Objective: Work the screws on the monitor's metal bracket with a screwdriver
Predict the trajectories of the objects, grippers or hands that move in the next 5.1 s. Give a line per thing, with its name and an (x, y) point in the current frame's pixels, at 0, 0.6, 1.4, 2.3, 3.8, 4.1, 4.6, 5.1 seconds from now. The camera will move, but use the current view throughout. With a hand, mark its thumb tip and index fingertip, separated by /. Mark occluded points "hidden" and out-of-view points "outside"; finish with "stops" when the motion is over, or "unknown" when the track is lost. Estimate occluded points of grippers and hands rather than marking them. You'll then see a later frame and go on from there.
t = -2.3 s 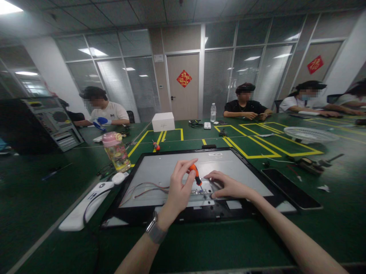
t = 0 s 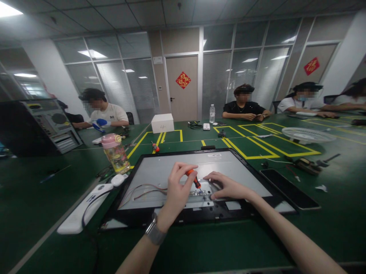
left hand: (194, 171)/(198, 167) (192, 171)/(196, 166) (191, 170)/(194, 160) (192, 170)/(193, 157) (190, 170)/(193, 160) (190, 170)/(192, 160) (191, 169)/(194, 162) (192, 172)/(198, 162)

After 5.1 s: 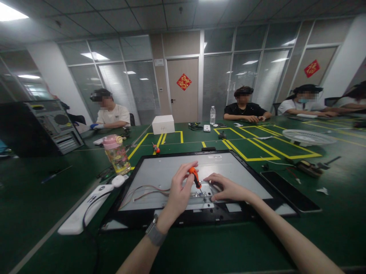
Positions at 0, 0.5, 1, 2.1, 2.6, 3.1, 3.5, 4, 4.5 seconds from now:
orange and black screwdriver: (197, 182) (198, 183) (184, 179) (182, 178) (183, 181) stops
left hand: (192, 174)/(198, 163) (198, 176)/(198, 166) (184, 167)/(180, 159) (184, 169)/(182, 161) (183, 168)/(186, 166) (178, 164)/(185, 159) (178, 166)/(186, 159) (179, 165)/(184, 165) (182, 165)/(184, 164)

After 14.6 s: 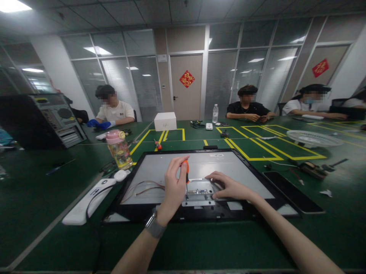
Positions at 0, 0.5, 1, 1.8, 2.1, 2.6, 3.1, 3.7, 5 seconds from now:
orange and black screwdriver: (187, 178) (187, 178) (188, 178) (187, 178) (186, 178) (187, 179) (186, 179) (185, 178) (177, 178)
left hand: (185, 163)/(190, 158) (185, 163)/(190, 157) (185, 164)/(191, 157) (184, 164)/(191, 161) (182, 163)/(189, 161) (185, 164)/(190, 161) (183, 163)/(190, 160) (184, 164)/(189, 160) (172, 166)/(178, 163)

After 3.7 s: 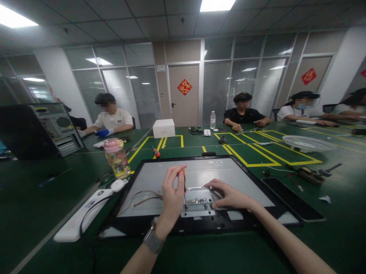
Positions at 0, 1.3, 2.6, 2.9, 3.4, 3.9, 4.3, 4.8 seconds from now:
orange and black screwdriver: (184, 186) (176, 187) (181, 189) stops
left hand: (182, 172)/(187, 168) (171, 175)/(176, 172) (177, 177)/(183, 170) (178, 176)/(183, 170) (178, 176)/(183, 170) (178, 175)/(182, 172) (176, 174)/(181, 167) (178, 175)/(183, 170)

